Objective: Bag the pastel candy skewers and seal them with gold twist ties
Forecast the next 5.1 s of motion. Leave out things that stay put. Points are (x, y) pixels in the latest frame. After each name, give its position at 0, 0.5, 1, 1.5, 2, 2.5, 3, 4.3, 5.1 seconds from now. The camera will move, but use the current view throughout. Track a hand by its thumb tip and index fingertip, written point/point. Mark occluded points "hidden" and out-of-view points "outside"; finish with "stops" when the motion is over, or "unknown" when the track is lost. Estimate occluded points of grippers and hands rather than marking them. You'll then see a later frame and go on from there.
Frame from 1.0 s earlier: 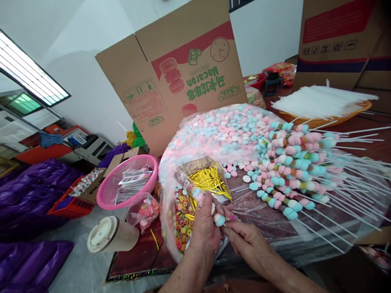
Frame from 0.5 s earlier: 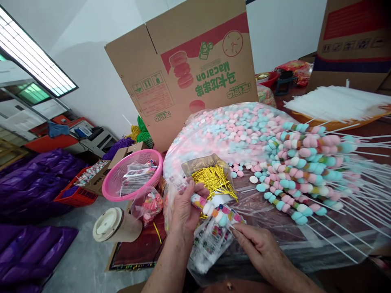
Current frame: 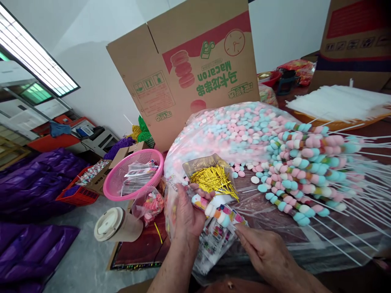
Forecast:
pastel candy skewer in clear printed bag: (210, 209) (211, 211) (210, 212) (212, 212) (208, 201) (201, 205) (196, 201) hidden (183, 202)
left hand: (181, 183)/(198, 188) (186, 182)/(198, 179) (185, 185)/(199, 192) (185, 186)/(201, 194) (219, 204)/(226, 209) (206, 187)/(204, 197) (210, 199)/(223, 214) (221, 227)/(226, 233) (188, 216)/(189, 217)
right hand: (240, 233)/(232, 232) (236, 234)/(237, 253) (249, 231)/(235, 219) (250, 227)/(237, 216) (230, 225)/(224, 234) (224, 225)/(226, 238) (220, 221)/(216, 230) (227, 233)/(209, 224) (218, 194)/(221, 201)

